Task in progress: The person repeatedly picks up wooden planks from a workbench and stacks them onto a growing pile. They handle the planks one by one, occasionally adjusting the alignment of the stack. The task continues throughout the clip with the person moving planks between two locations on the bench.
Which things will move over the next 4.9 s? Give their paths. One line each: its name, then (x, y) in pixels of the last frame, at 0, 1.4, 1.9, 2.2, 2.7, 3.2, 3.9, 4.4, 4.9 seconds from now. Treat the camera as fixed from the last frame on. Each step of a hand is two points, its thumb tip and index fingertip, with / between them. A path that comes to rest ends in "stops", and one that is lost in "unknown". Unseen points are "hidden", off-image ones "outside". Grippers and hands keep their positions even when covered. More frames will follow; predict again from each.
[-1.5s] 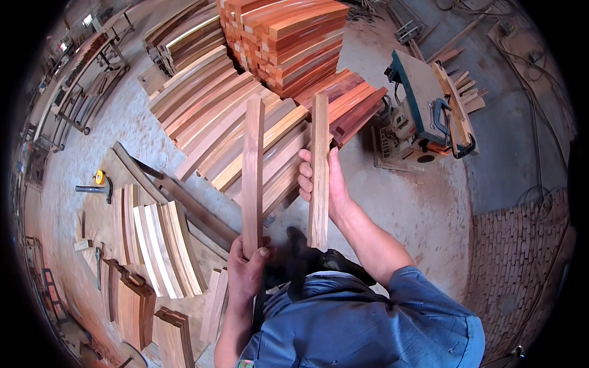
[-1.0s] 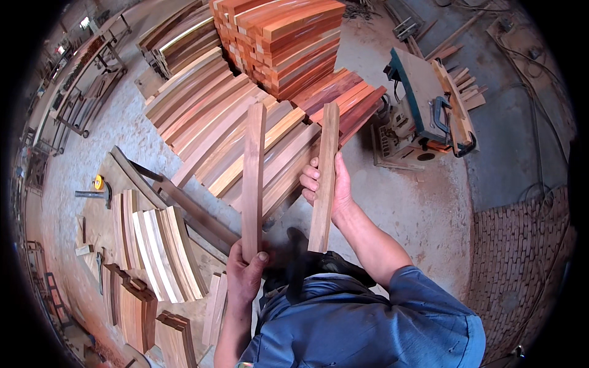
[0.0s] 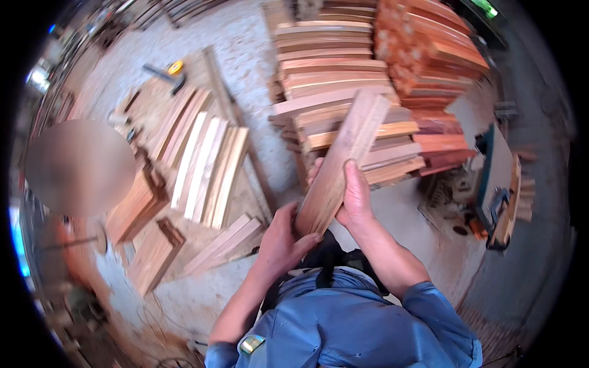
pinkish-brown wooden plank: (334, 156) (149, 249) (148, 248) (141, 252) stops
tan-brown wooden plank: (350, 164) (154, 255) (156, 256) (148, 258) stops
light tan wooden plank: (387, 171) (387, 171) (387, 171) (387, 171) (369, 181) (370, 178) (375, 176) (366, 154) (363, 147)
yellow-orange wooden plank: (324, 139) (324, 139) (324, 139) (324, 139) (324, 139) (324, 139) (324, 139) (324, 139) (370, 130)
left hand: (317, 238)/(295, 206) (151, 263)/(142, 248) (144, 268)/(134, 247) (157, 238)/(147, 222) (317, 206)/(308, 187) (319, 201)/(312, 184) (316, 203)/(309, 182) (310, 179)/(291, 163) (318, 167)/(310, 149)
right hand: (355, 158)/(323, 159) (299, 228)/(292, 218) (338, 220)/(337, 208) (404, 181)/(404, 174) (418, 170)/(420, 164) (415, 170)/(415, 161) (424, 162)/(419, 156) (416, 141)/(413, 138) (414, 135)/(409, 129)

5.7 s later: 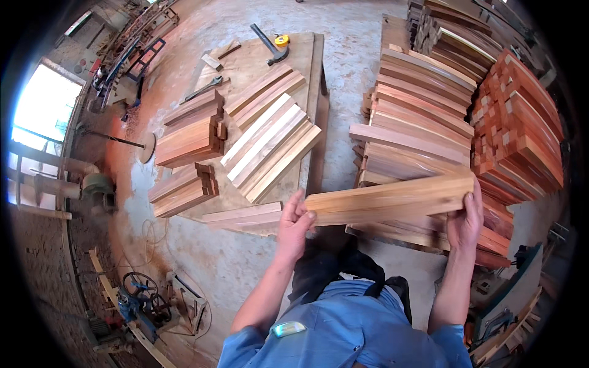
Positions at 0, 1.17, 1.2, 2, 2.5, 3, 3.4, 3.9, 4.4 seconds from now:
light tan wooden plank: (388, 208) (267, 87) (264, 84) (269, 80) (263, 86) stops
yellow-orange wooden plank: (388, 193) (263, 80) (260, 78) (265, 76) (257, 80) stops
grey-mauve wooden plank: (419, 166) (419, 166) (419, 166) (419, 166) (419, 166) (417, 182) (415, 179) (404, 160) (407, 154)
left hand: (311, 211)/(305, 194) (259, 108)/(251, 87) (256, 101)/(248, 83) (254, 100)/(246, 89) (252, 86)/(246, 70) (331, 162)/(335, 150) (359, 170)/(355, 166) (344, 141)/(344, 143) (351, 128)/(351, 130)
right hand: (470, 192)/(467, 173) (410, 200)/(411, 181) (410, 212)/(410, 195) (366, 270)/(368, 265) (408, 270)/(409, 266) (469, 196)/(476, 195) (465, 194)/(468, 190) (459, 171)/(463, 164) (460, 165)/(465, 158)

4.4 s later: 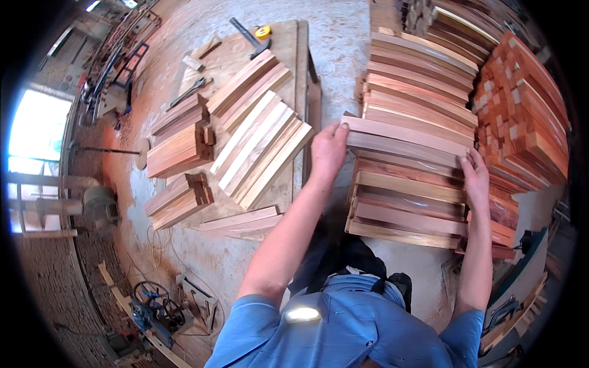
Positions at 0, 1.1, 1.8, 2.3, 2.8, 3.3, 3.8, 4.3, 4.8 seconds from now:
grey-mauve wooden plank: (405, 150) (389, 144) stops
pale pink wooden plank: (406, 134) (387, 131) stops
pair of pink wooden planks: (239, 224) (233, 225) (240, 225) (242, 225) (242, 224) (248, 223) (250, 224) (212, 188) (236, 226)
left hand: (342, 125)/(343, 126) (265, 222)/(253, 209) (246, 234)/(234, 212) (250, 232)/(235, 214) (248, 235)/(238, 213) (252, 232)/(244, 212) (249, 233)/(243, 214) (214, 208)/(195, 186) (234, 240)/(222, 219)
right hand: (463, 157)/(468, 148) (439, 164)/(435, 129) (445, 161)/(442, 127) (449, 158)/(443, 125) (443, 162)/(439, 127) stops

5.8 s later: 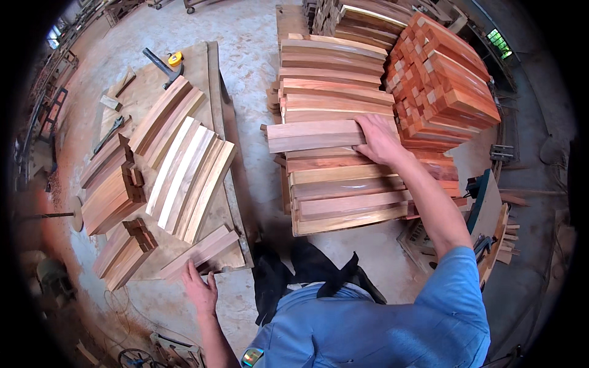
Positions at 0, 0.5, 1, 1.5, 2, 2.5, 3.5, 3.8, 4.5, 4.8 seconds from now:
grey-mauve wooden plank: (327, 142) (263, 252) (213, 271) (213, 271) (209, 270) (208, 271) (208, 250) (208, 250) (213, 251) (213, 251)
pale pink wooden plank: (325, 129) (254, 242) (207, 263) (207, 264) (203, 263) (203, 263) (203, 243) (203, 242) (208, 244) (208, 244)
pair of pink wooden planks: (199, 255) (199, 253) (199, 253) (199, 253) (198, 253) (201, 254) (196, 234) stops
left hand: (210, 275)/(190, 261) (277, 269)/(259, 243) (219, 279)/(204, 259) (221, 278)/(200, 256) (207, 281)/(195, 253) (207, 279)/(197, 252) (207, 269)/(185, 240) (205, 269)/(182, 238) (293, 221)/(285, 201) (298, 220)/(292, 201)
right hand: (359, 146)/(356, 117) (302, 239)/(281, 217) (281, 263)/(270, 243) (276, 268)/(269, 251) (247, 256)/(238, 235) (205, 203)/(210, 206) (244, 249)/(243, 243) (377, 194)/(378, 186) (408, 196)/(406, 193) (405, 199)/(404, 192)

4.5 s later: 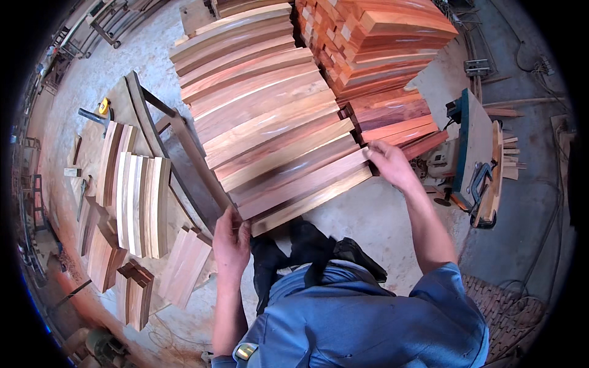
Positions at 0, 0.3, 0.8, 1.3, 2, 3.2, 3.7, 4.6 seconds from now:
dusty pink wooden plank: (305, 183) (305, 182) (317, 210) (355, 207) (378, 175) (392, 183) (385, 167) (392, 158)
yellowish-tan wooden plank: (313, 200) (313, 200) (313, 200) (313, 200) (312, 199) (320, 212) (315, 192) (313, 193)
reddish-brown wooden plank: hidden hidden (303, 189) (303, 189) (303, 189) (303, 189) (303, 189) (305, 176)
left hand: (246, 224)/(232, 207) (250, 221)/(239, 204) (263, 254)/(252, 240) (293, 264)/(283, 244) (254, 222)/(252, 220) (268, 255)/(255, 248) (258, 231)/(251, 214) (257, 232)/(231, 209)
right hand: (369, 153)/(369, 149) (367, 158)/(365, 148) (393, 169)/(381, 159) (377, 192)/(363, 189) (381, 158)/(373, 157) (400, 173)/(387, 170) (392, 154)/(379, 148) (392, 154)/(381, 143)

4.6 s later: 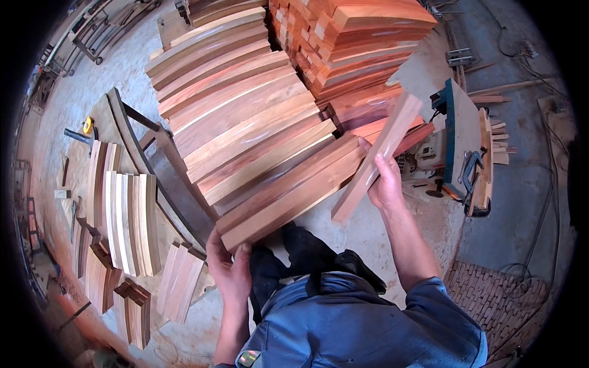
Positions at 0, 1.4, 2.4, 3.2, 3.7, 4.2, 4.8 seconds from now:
dusty pink wooden plank: (377, 156) (259, 189) (176, 258) (292, 214) (366, 188) (375, 181) (380, 184)
yellowish-tan wooden plank: (296, 201) (234, 258) (132, 333) (130, 325) (135, 323) stops
reddish-brown wooden plank: (287, 184) (215, 260) (129, 327) (125, 322) stops
pale yellow wooden plank: (269, 161) (269, 161) (269, 161) (269, 161) (269, 161) (284, 154) (268, 154)
left hand: (245, 245)/(217, 223) (262, 303)/(234, 280) (150, 338)/(132, 328) (144, 324)/(129, 319) (217, 229)/(207, 205) (239, 188)/(233, 168) (226, 200)/(218, 182)
right hand: (377, 152)/(365, 142) (279, 162)/(235, 164) (171, 252)/(172, 251) (324, 186)/(282, 196) (381, 164)/(369, 170) (390, 161)/(377, 166) (380, 166)/(374, 168)

